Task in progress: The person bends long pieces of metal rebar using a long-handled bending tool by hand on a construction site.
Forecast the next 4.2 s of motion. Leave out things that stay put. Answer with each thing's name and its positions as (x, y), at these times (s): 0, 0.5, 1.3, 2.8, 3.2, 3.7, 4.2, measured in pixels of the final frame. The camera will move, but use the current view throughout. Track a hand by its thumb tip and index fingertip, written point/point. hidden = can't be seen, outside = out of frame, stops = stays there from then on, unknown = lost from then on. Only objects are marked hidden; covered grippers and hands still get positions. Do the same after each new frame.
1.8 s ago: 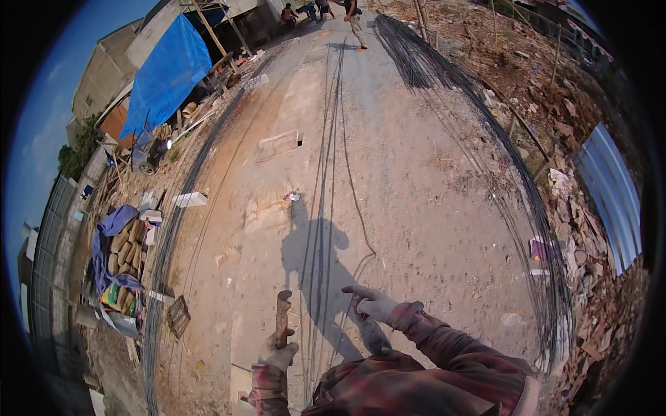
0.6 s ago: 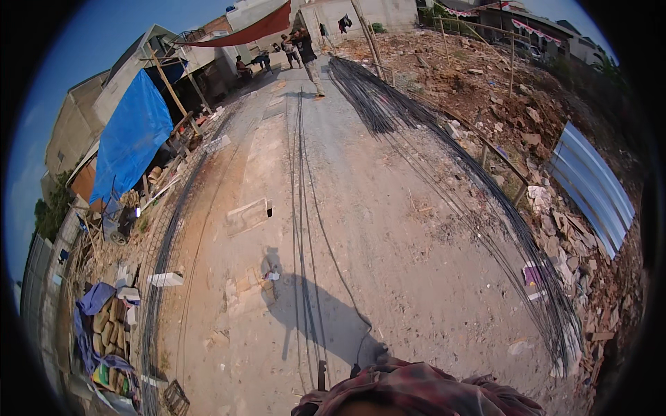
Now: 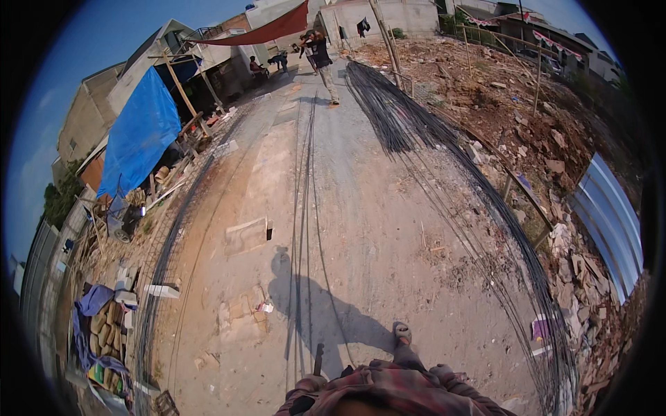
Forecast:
long-handled rebar bending tool: (317, 364) (322, 339) (328, 341) (332, 332) (350, 284) stops
left hand: (327, 386)/(322, 386) (339, 354)/(334, 358) (345, 345)/(340, 349) (346, 342)/(341, 343) (357, 291)/(352, 286) (362, 288)/(355, 286) (357, 296)/(352, 296)
right hand: (431, 370)/(434, 366) (464, 294)/(468, 290) (451, 308)/(453, 307) (421, 307)/(423, 305) (373, 269)/(361, 264) (372, 278)/(360, 264) (370, 282)/(354, 263)

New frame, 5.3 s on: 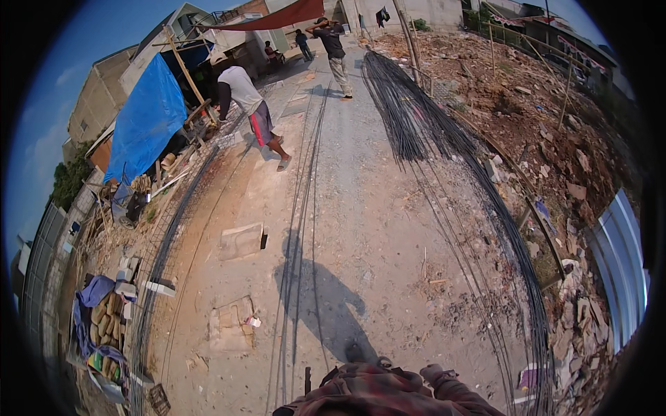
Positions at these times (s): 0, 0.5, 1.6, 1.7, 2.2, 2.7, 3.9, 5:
long-handled rebar bending tool: (307, 384) (310, 380) (320, 381) (320, 379) (310, 357) (351, 393) outside outside
left hand: (319, 388)/(315, 390) (321, 390)/(317, 393) (328, 391)/(327, 395) (329, 389)/(327, 393) (321, 364)/(320, 367) (361, 389)/(361, 393) (433, 415)/(438, 412) outside
right hand: (420, 372)/(423, 373) (411, 358)/(415, 356) (426, 359)/(431, 354) (428, 357)/(432, 353) (408, 305)/(408, 300) (369, 302)/(369, 301) (350, 360)/(352, 358) outside

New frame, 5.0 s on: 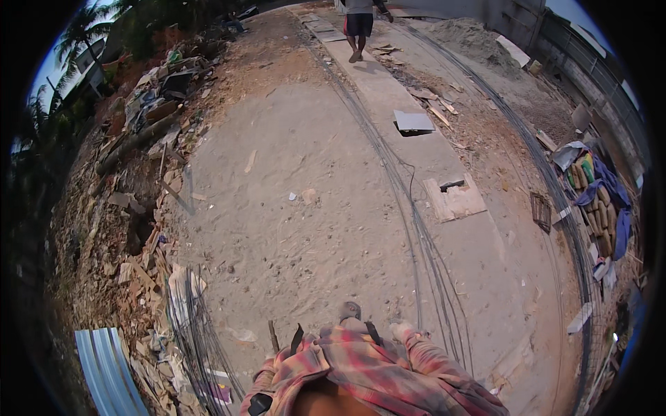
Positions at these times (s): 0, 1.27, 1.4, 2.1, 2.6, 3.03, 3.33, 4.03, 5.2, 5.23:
long-handled rebar bending tool: (275, 341) (283, 202) (271, 196) (279, 142) (322, 67) (358, 50) (361, 62) (360, 71) (400, 107) (406, 110)
left hand: (286, 354)/(283, 357) (284, 208)/(280, 214) (273, 202)/(269, 209) (282, 146)/(280, 151) (323, 68)/(322, 71) (361, 35)/(362, 39) (367, 53)/(366, 56) (377, 74)/(373, 75) (439, 123)/(440, 127) (442, 123)/(443, 125)
right hand: (391, 326)/(393, 325) (350, 194)/(355, 198) (352, 189)/(357, 193) (352, 148)/(354, 152) (351, 91)/(351, 94) (357, 68)/(366, 70) (357, 76)/(363, 81) (328, 67)/(329, 71) (403, 99)/(401, 102) (407, 102)/(406, 105)

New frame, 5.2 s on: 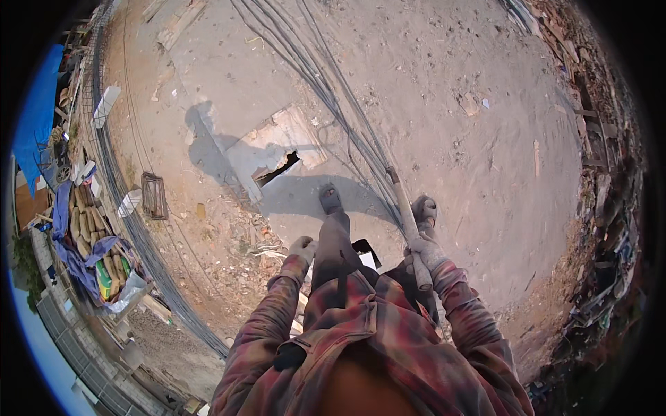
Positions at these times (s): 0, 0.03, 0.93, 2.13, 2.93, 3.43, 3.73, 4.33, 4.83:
long-handled rebar bending tool: (409, 224) (395, 221) (338, 189) (315, 181) (344, 183) (367, 169) (368, 183) (322, 175) (298, 161)
left hand: (314, 242)/(312, 240) (308, 247)/(306, 246) (306, 243)/(306, 241) (269, 201)/(271, 197) (326, 201)/(332, 200) (351, 192)/(356, 188) (347, 198)/(352, 198) (283, 188)/(291, 187) (260, 167)/(268, 171)
right hand: (406, 243)/(406, 239) (397, 238)/(397, 237) (327, 193)/(331, 195) (292, 186)/(292, 191) (330, 202)/(337, 201) (356, 185)/(366, 184) (359, 196)/(364, 195) (298, 183)/(301, 187) (266, 168)/(266, 178)

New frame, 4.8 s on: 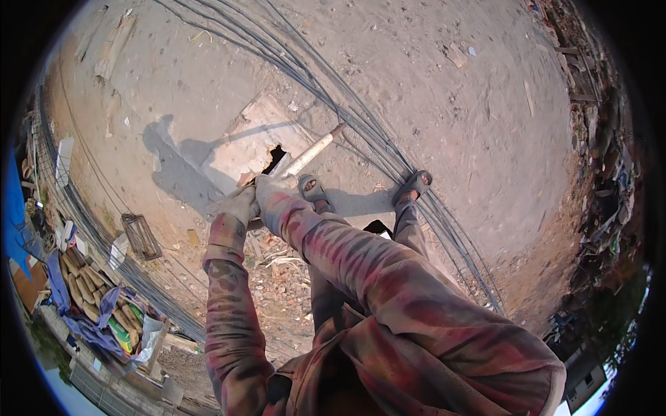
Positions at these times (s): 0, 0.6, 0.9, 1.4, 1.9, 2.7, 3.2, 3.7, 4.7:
long-handled rebar bending tool: (295, 167) (356, 184) (368, 177) (378, 165) (366, 145) (379, 177) (399, 157) (410, 151) (408, 153)
left hand: (252, 189)/(262, 189) (361, 228)/(359, 222) (369, 219)/(365, 205) (399, 163)/(391, 170) (386, 139)/(393, 142) (405, 178)/(396, 174) (421, 156)/(415, 153) (432, 148)/(427, 146) (337, 152)/(332, 145)
right hand: (259, 186)/(260, 196) (359, 218)/(367, 212) (374, 193)/(372, 194) (419, 214)/(416, 184) (396, 178)/(394, 159) (414, 225)/(415, 218) (447, 204)/(451, 193) (463, 192)/(465, 175) (472, 181)/(469, 172)

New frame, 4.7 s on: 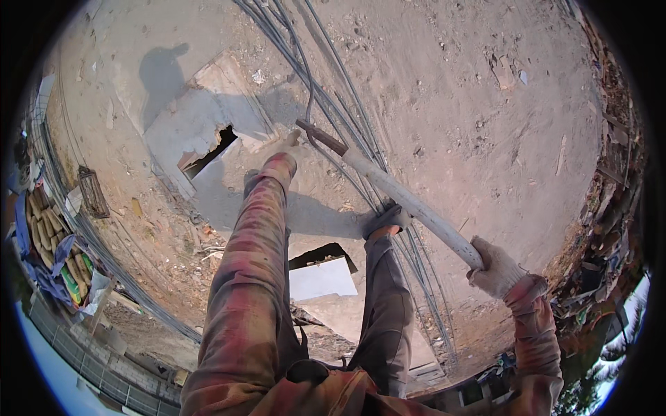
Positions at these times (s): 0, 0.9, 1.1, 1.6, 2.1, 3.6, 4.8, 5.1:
long-handled rebar bending tool: (395, 192) (423, 186) (474, 186) (486, 218) (476, 213) (439, 153) (483, 168) (485, 173)
long kinked steel rebar: (311, 88) (304, 109) (310, 112) (414, 68) (401, 82) (421, 79) stops
left hand: (304, 151)/(302, 137) (310, 149)/(309, 154) (319, 152)/(319, 165) (405, 80)/(408, 94) (366, 156)/(369, 170) (421, 177)/(414, 186) (417, 185)/(415, 190) (411, 170)/(406, 170)
right hand: (472, 271)/(474, 254) (501, 327)/(494, 302) (508, 301)/(503, 271) (523, 299)/(514, 284) (524, 291)/(515, 278) (490, 217)/(488, 197) (533, 252)/(527, 232) (526, 272)/(522, 237)

